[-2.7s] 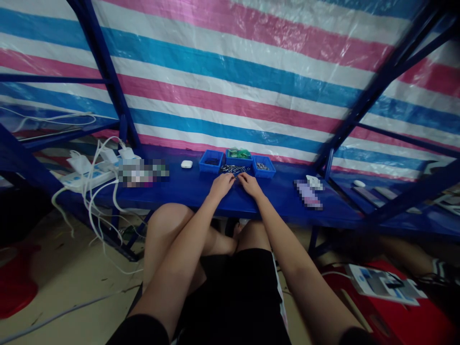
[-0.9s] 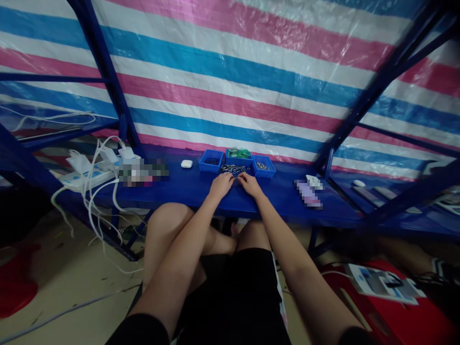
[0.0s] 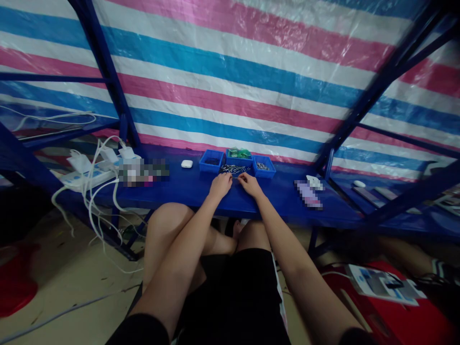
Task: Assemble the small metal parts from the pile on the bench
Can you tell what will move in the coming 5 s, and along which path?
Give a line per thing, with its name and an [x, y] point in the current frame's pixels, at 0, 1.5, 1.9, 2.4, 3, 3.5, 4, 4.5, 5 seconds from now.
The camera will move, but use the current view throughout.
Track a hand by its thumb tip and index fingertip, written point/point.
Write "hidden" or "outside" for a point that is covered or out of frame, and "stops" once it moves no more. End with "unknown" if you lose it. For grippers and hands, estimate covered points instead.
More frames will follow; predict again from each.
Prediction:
small silver metal bolt assembly: [235, 177] [236, 177] [236, 177] [236, 177] [235, 178] [237, 178] [235, 178] [238, 178] [244, 172]
right hand: [239, 179]/[238, 179] [239, 179]/[235, 179] [238, 178]/[236, 179] [238, 179]/[236, 179] [238, 179]/[236, 177] [241, 176]/[239, 180] [239, 180]/[238, 180] [239, 181]/[237, 181] [245, 174]/[245, 167]

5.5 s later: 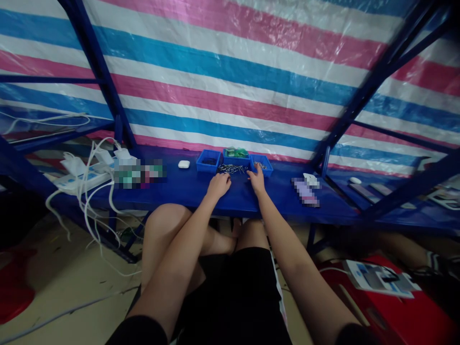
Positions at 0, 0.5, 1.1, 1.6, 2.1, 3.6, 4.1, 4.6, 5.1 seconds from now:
right hand: [249, 171]/[258, 161] [235, 178]/[236, 173] [244, 178]/[244, 177] [237, 178]/[234, 179] [235, 179]/[233, 180] [236, 178]/[234, 178] [236, 180]/[234, 179] [237, 182]/[234, 181] [235, 176]/[235, 180]

